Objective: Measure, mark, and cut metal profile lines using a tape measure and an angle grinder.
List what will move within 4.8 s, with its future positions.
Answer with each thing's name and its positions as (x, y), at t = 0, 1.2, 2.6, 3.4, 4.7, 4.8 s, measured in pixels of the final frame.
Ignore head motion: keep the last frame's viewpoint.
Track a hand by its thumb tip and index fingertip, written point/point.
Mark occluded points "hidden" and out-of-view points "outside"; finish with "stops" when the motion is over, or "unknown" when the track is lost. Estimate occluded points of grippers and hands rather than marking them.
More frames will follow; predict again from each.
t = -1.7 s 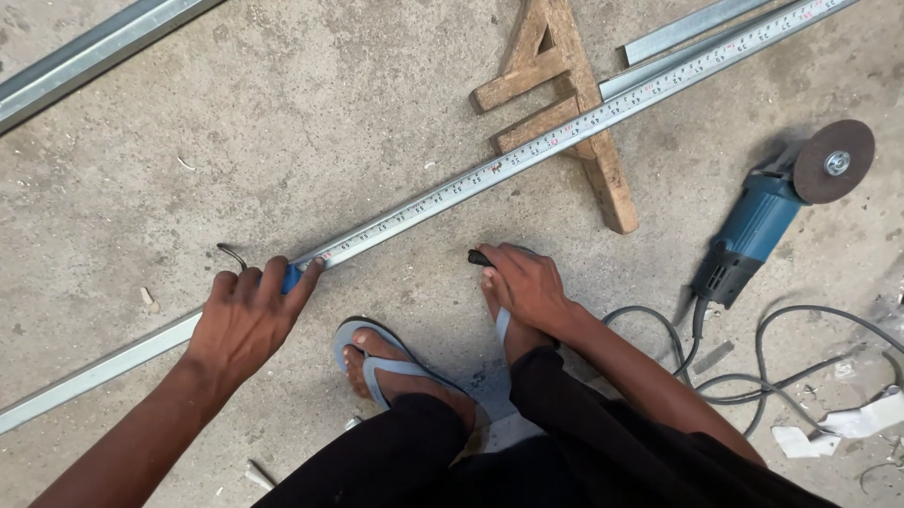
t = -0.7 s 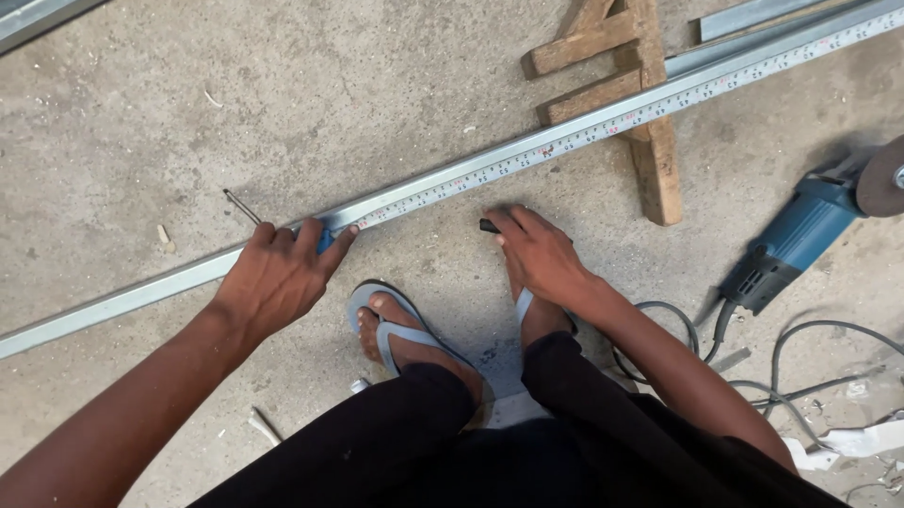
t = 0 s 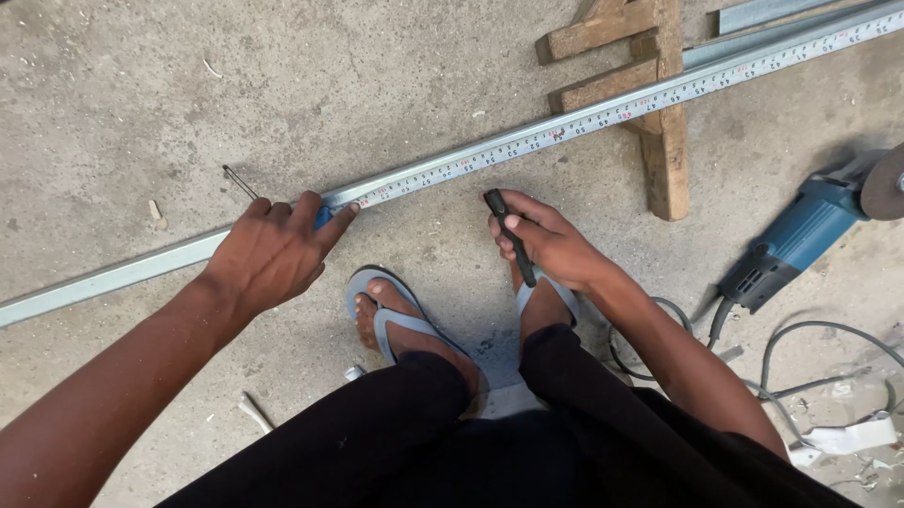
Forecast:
black marker pen: (514, 243) (567, 272) (569, 279) (565, 270) (617, 317) (617, 318)
black marker cap: (496, 203) (575, 234) (581, 232) (572, 213) hidden hidden
right hand: (505, 222)/(482, 199) (582, 249)/(559, 230) (586, 237)/(563, 241) (609, 208)/(540, 205) (630, 278)/(613, 292) (648, 274)/(599, 290)

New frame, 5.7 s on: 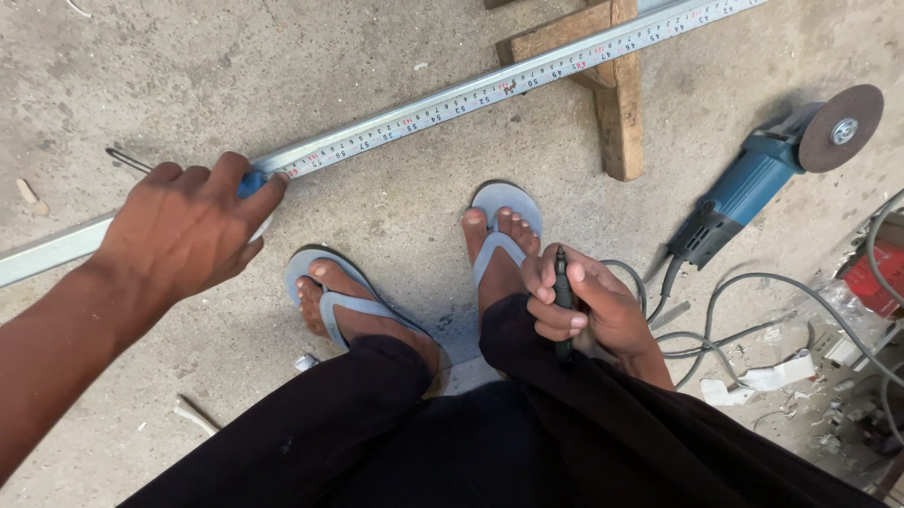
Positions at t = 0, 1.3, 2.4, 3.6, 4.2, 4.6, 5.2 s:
blue and white tape measure: (251, 186) (269, 180) (256, 174) (260, 180) (576, 118) (601, 45) (637, 118)
black marker pen: (564, 299) (551, 311) (452, 180) (492, 206) (537, 287) (540, 274) (539, 279)
left hand: (261, 232)/(283, 174) (258, 208)/(295, 167) (248, 200)/(285, 159) (251, 210)/(279, 171) (551, 147)/(577, 122) (566, 82)/(595, 52) (586, 140)/(620, 109)
right hand: (578, 262)/(554, 283) (556, 295)/(530, 279) (410, 172)/(416, 153) (442, 196)/(455, 175) (503, 266)/(517, 254) (505, 254)/(522, 243) (509, 259)/(524, 244)

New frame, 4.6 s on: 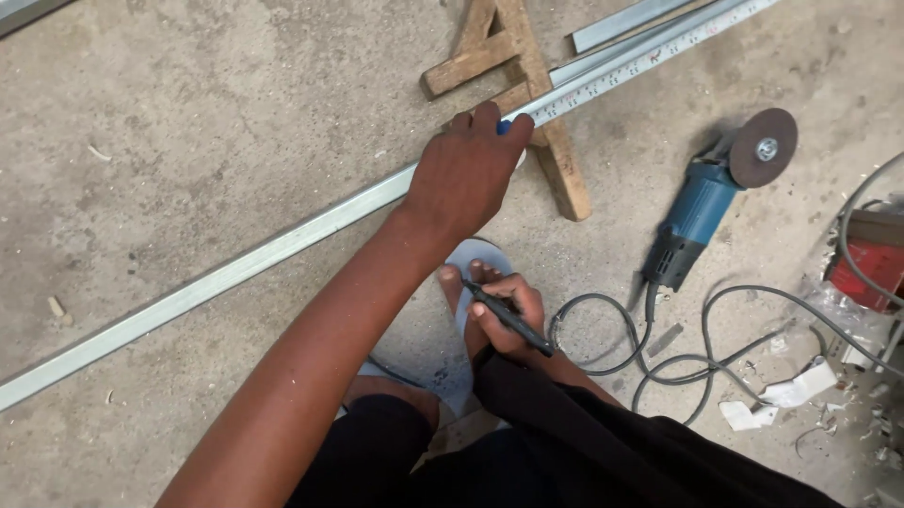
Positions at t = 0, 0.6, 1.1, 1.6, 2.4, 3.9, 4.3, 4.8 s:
blue and white tape measure: (504, 131) (540, 181) (581, 178) (528, 206) (390, 273) (380, 260) stops
black marker pen: (508, 317) (510, 322) (513, 324) (507, 322) (523, 321) (497, 406) (503, 422) (500, 341)
left hand: (495, 157)/(512, 132) (521, 198)/(543, 171) (562, 198)/(584, 160) (525, 223)/(543, 182) (369, 287)/(389, 266) (471, 438)/(431, 436) (446, 459)/(422, 446) (410, 365)/(378, 341)
right hand: (475, 303)/(489, 291) (480, 307)/(492, 292) (476, 309)/(490, 291) (474, 308)/(487, 292) (490, 308)/(498, 296) (546, 410)/(526, 399) (537, 450)/(524, 432) (493, 367)/(478, 345)

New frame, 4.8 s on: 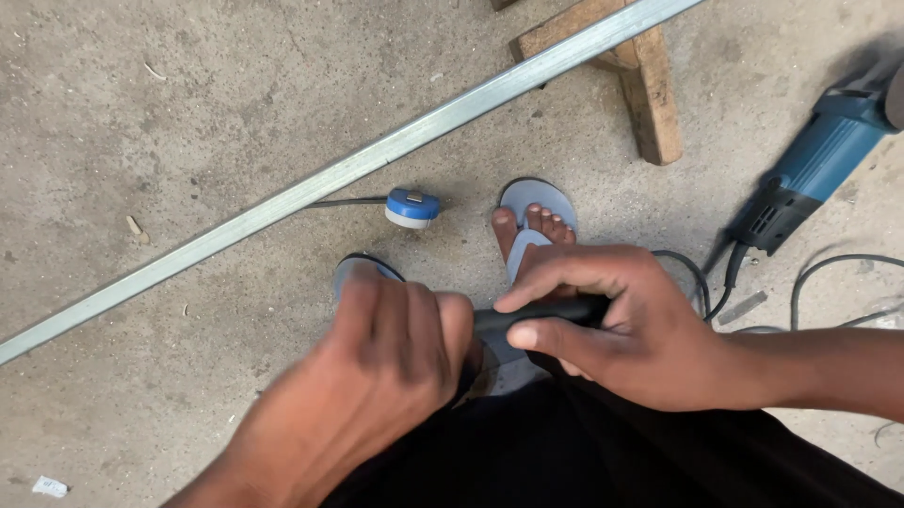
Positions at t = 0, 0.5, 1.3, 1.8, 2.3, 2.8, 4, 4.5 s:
black marker pen: (530, 317) (483, 350) (586, 229) (603, 237) (601, 220) (608, 215) (551, 184) (551, 184)
black marker cap: (541, 86) (541, 86) (541, 86) (539, 140) (574, 154) (586, 163) (521, 155) (521, 155)
long silver metal profile: (431, 124) (431, 124) (431, 124) (431, 124) (431, 124) (431, 124) (439, 81) (461, 68)
wooden support frame: (631, 11) (631, 11) (631, 11) (631, 11) (631, 11) (631, 11) outside outside
left hand: (429, 335)/(394, 309) (434, 372)/(418, 355) (511, 200)/(529, 154) (531, 154)/(537, 138) (569, 155)/(567, 133) (592, 170)/(585, 151) (436, 102)/(420, 83) (491, 85)/(475, 48)
right hand: (520, 345)/(504, 320) (496, 364)/(497, 325) (588, 232)/(565, 232) (611, 236)/(588, 228) (600, 226)/(610, 194) (604, 216)/(616, 185) (620, 132)/(650, 95) (609, 135)/(636, 99)

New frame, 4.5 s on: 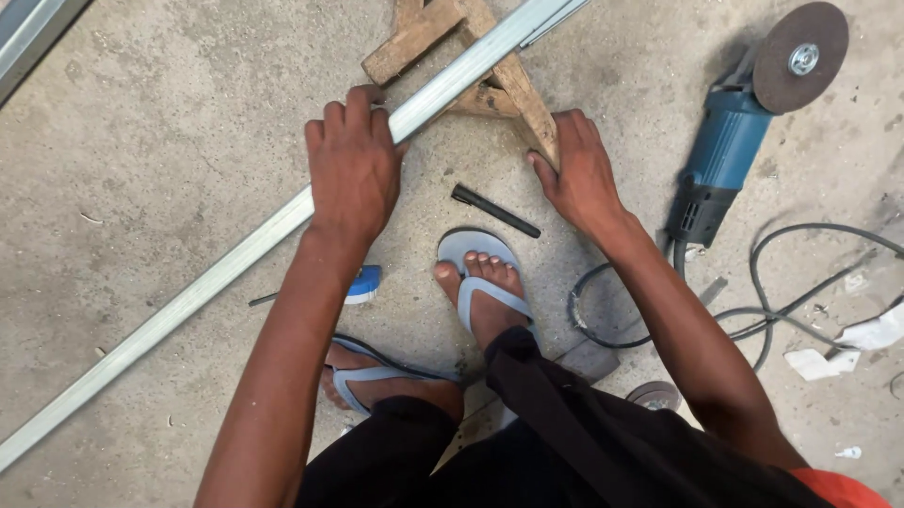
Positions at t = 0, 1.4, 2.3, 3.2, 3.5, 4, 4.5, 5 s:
blue and white tape measure: (362, 284) (374, 314) (437, 302) (371, 308) stops
long silver metal profile: (405, 120) (385, 127) stops
wooden support frame: (480, 21) outside stops
blue angle grinder: (729, 143) (729, 143) (729, 143) (729, 143) (729, 143) (749, 188) (702, 240) (691, 254)
left hand: (405, 148)/(381, 120) (390, 312)/(382, 278) (415, 311)/(408, 285) (360, 300)/(348, 271) (349, 264)/(332, 227) (569, 308)/(572, 242) (660, 339)/(615, 250) (643, 346)/(615, 260)
right hand: (534, 159)/(548, 123) (396, 320)/(378, 261) (419, 320)/(421, 228) (399, 334)/(395, 271) (706, 187)/(778, 170) (704, 214)/(709, 194) (708, 263)/(636, 185) (676, 268)/(633, 185)

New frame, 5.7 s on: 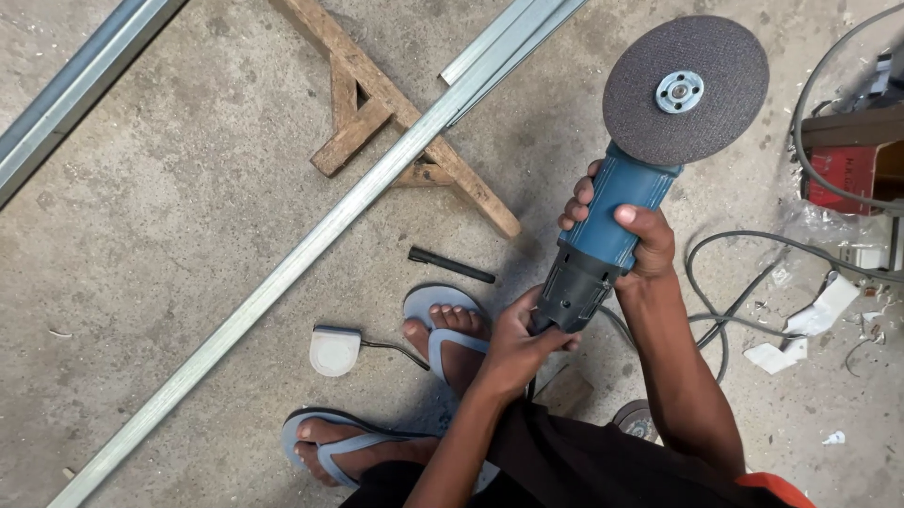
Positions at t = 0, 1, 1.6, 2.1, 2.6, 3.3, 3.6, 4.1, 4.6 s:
long silver metal profile: (347, 209) (318, 188) (309, 190) (306, 191) (304, 193) (301, 201) (300, 201) (298, 206) (292, 213)
blue angle grinder: (621, 205) (597, 123) (546, 118) (544, 116) (537, 117) stops
left hand: (576, 330)/(573, 295) (376, 176)/(339, 178) (383, 173)/(343, 174) (380, 174)/(344, 170) stops
right hand: (622, 211)/(595, 167) (620, 154)/(608, 113) (585, 149)/(579, 111) (582, 150)/(576, 110) (578, 147)/(573, 105) (578, 143)/(574, 103) (577, 141)/(572, 103) (578, 134)/(582, 97) (582, 127)/(582, 88)

